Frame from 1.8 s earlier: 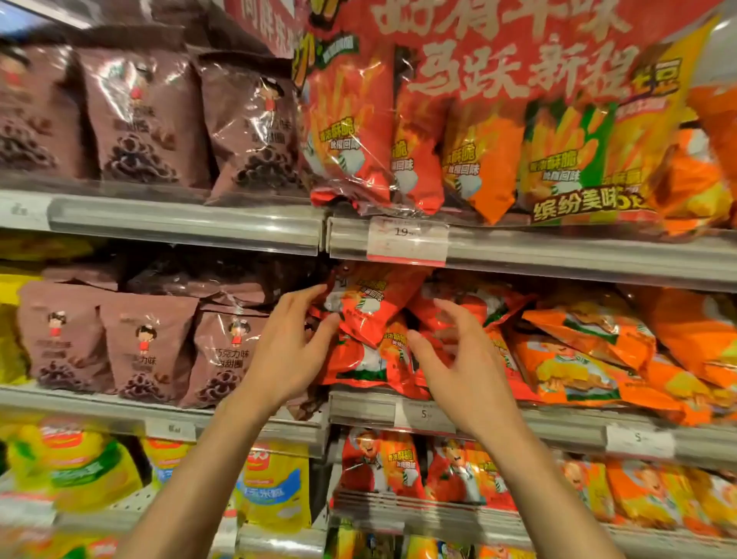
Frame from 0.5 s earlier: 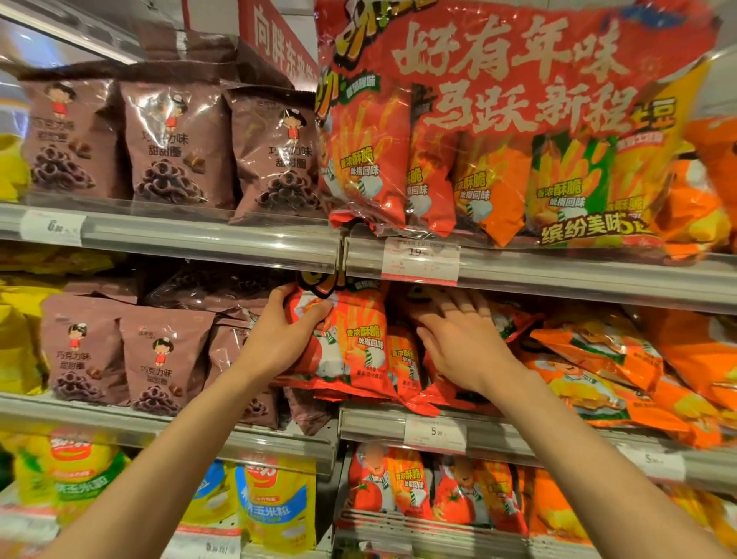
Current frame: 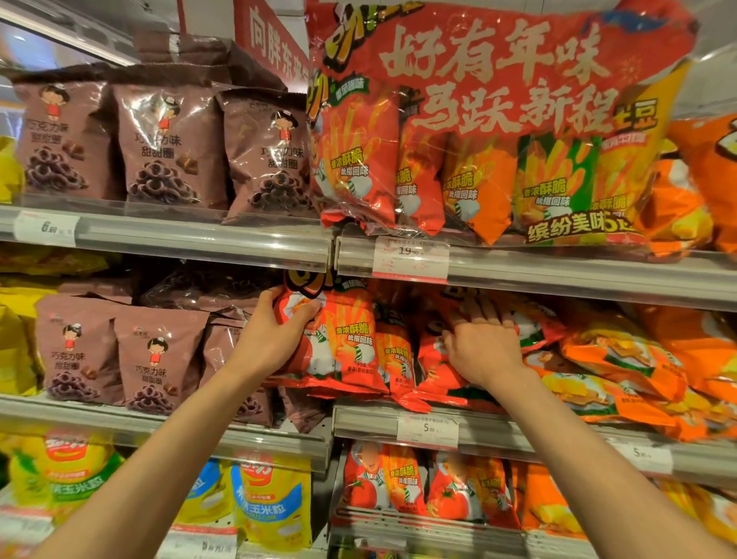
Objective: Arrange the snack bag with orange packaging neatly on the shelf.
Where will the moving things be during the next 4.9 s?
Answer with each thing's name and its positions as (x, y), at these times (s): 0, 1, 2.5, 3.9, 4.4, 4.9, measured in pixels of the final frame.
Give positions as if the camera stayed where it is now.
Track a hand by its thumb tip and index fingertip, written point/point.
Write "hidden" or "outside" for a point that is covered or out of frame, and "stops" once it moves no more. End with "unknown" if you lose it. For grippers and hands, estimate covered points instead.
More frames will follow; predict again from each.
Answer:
red tomato-flavor snack bag: (332, 337) (277, 336) (293, 341) (374, 337) stops
red tomato-flavor snack bag: (397, 360) (333, 350) (359, 335) hidden hidden hidden
red tomato-flavor snack bag: (512, 323) (488, 324) stops
left hand: (315, 300)/(283, 285) (256, 301)/(228, 280) (273, 316)/(250, 290) (365, 316)/(333, 297) (350, 339)/(324, 304) (375, 383)/(370, 360)
right hand: (447, 334)/(457, 333) (357, 330)/(390, 331) (369, 329)/(394, 319) (372, 342)/(392, 323) (400, 342)/(415, 312) (518, 415)/(513, 402)

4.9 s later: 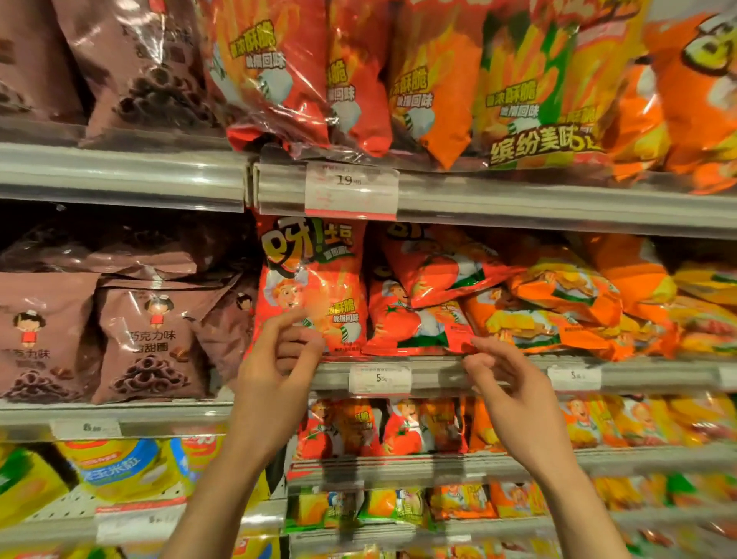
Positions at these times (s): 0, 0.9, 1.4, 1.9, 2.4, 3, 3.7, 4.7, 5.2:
red tomato-flavor snack bag: (440, 265) (462, 266) (456, 273) (438, 291) (447, 301) (340, 315) (333, 317) (341, 313) (344, 314)
red tomato-flavor snack bag: (417, 323) (417, 323) (417, 323) (417, 323) (417, 323) (417, 323) (412, 293) (409, 277) (407, 271)
left hand: (318, 340)/(311, 315) (451, 280)/(405, 251) (438, 280)/(414, 248) (416, 288)/(403, 279) (431, 266)/(395, 248) (306, 287)/(275, 257) (301, 285)/(275, 259) (307, 280)/(281, 258) (311, 284)/(284, 260)
right hand: (472, 358)/(467, 344) (520, 290)/(513, 281) (522, 282)/(524, 265) (458, 275)/(475, 249) (475, 303)/(497, 261) (398, 286)/(411, 260) (403, 286)/(451, 254) (402, 301)/(440, 251) (404, 287)/(436, 245)

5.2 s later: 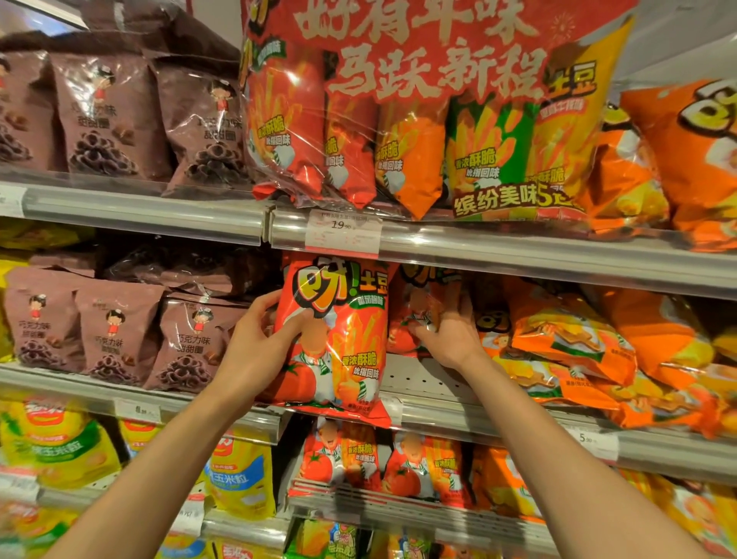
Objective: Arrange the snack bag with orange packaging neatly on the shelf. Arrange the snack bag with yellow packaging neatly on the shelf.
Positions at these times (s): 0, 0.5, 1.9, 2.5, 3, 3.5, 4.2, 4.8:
red tomato-flavor snack bag: (334, 337) (407, 334) (421, 327) stops
orange snack bag: (570, 332) (570, 332) (570, 332) (570, 332) (581, 334) (560, 336) (558, 366) (446, 354)
orange snack bag: (547, 378) (547, 378) (547, 378) (547, 378) (547, 378) (547, 378) (528, 369) (514, 362)
left hand: (307, 307)/(293, 287) (385, 304)/(366, 297) (397, 400)/(404, 382) (546, 352)/(528, 335) (577, 306)/(530, 286) (539, 319)/(504, 290) (559, 333)/(500, 300) (433, 329)/(395, 294)
right hand: (411, 323)/(449, 287) (432, 306)/(455, 297) (536, 426)/(528, 415) (685, 395)/(679, 390) (650, 350)/(635, 326) (635, 332)/(621, 311) (600, 348)/(618, 308) (519, 333)/(546, 324)

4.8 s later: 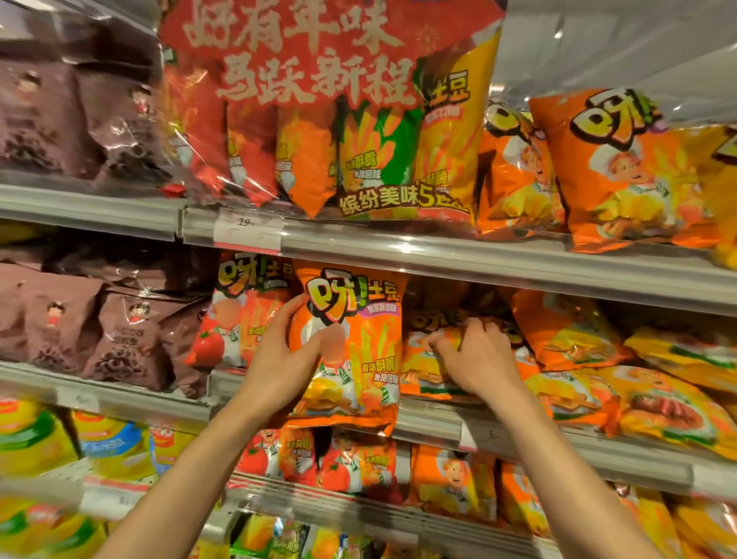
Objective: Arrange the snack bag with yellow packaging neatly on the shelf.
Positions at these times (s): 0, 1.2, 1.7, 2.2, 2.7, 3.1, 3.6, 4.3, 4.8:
orange snack bag: (349, 348) (334, 341) (340, 344) (345, 344) (417, 346) (454, 344) stops
orange snack bag: (435, 360) (429, 329) (433, 324) (434, 319) hidden hidden hidden hidden hidden
left hand: (334, 324)/(308, 290) (315, 315)/(289, 282) (324, 316)/(299, 285) (333, 317)/(305, 285) (405, 320)/(377, 290) (441, 325)/(418, 305) (417, 349)/(409, 320) (506, 388)/(496, 365) (580, 358)/(547, 313)
right hand: (435, 331)/(470, 324) (429, 318)/(469, 298) (418, 323)/(465, 295) (411, 336)/(455, 299) (460, 322)/(472, 308) (475, 336)/(496, 312) (504, 362)/(508, 339) (657, 439)/(642, 434) (654, 373)/(633, 362)

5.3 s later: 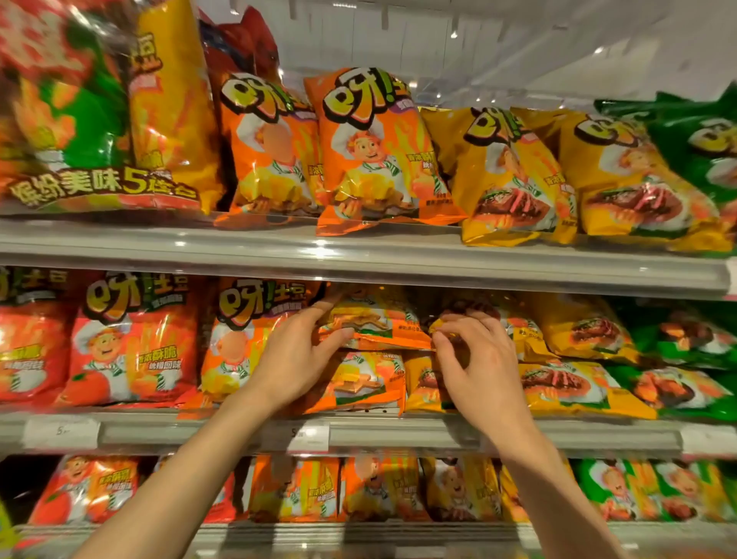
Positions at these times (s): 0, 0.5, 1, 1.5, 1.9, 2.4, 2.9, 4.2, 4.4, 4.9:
orange snack bag: (371, 319) (370, 327) (375, 346) (307, 362) (245, 359) (241, 354) (227, 348) (285, 361) (321, 353) (344, 344)
orange snack bag: (359, 380) (359, 380) (356, 375) (353, 370) (351, 366) (348, 342) (339, 331) (355, 330) hidden hidden
left hand: (352, 328)/(339, 306) (342, 346)/(335, 299) (325, 337)/(318, 301) (289, 326)/(264, 300) (230, 328)/(199, 299) (217, 323)/(183, 295) (197, 308)/(161, 283) (274, 337)/(237, 297) (316, 329)/(272, 291) (269, 360)/(246, 319)
right hand: (439, 336)/(434, 332) (412, 304)/(424, 299) (389, 325)/(421, 316) (324, 368)/(361, 328) (318, 332)/(361, 333) (349, 327)/(373, 329) (358, 305)/(384, 290) (337, 303)/(353, 307) (327, 310)/(375, 298) (353, 323)/(374, 308)

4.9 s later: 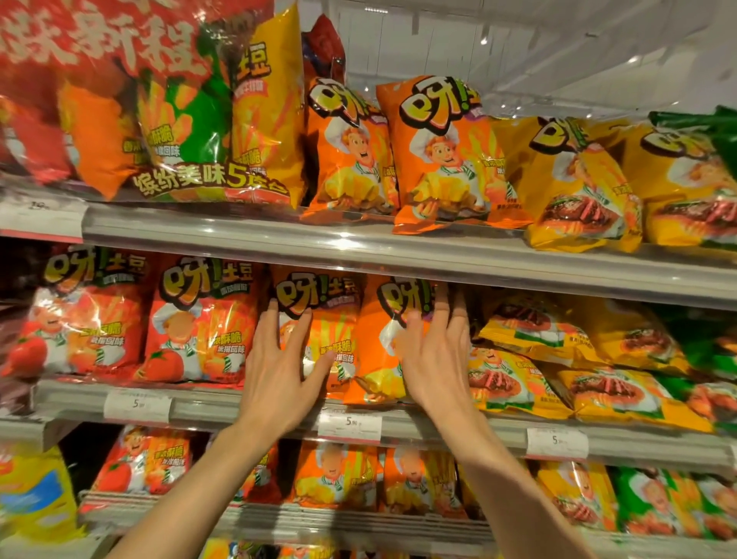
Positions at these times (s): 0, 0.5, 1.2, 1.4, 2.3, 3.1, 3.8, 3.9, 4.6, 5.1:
yellow snack bag: (536, 328) (536, 328) (536, 328) (536, 328) (547, 330) (526, 354) (466, 376) (452, 371) (433, 366) (437, 365)
yellow snack bag: (509, 384) (509, 384) (509, 384) (509, 384) (509, 384) (509, 384) (509, 384) (505, 372) (498, 345) (495, 337)
left hand: (331, 350)/(307, 310) (324, 352)/(302, 310) (350, 401)/(348, 374) (391, 419)/(389, 397) (541, 308)/(484, 310) (511, 336)/(481, 321) (448, 342)/(438, 320) (436, 341)/(415, 312) (415, 326)/(390, 300) (418, 326)/(393, 300)
right hand: (411, 320)/(427, 307) (360, 339)/(402, 309) (461, 442)/(453, 427) (529, 447)/(520, 436) (623, 361)/(610, 348) (570, 328)/(570, 322) (541, 337)/(548, 317) (511, 335)/(530, 323) (499, 318)/(519, 327) (503, 320)/(535, 297)

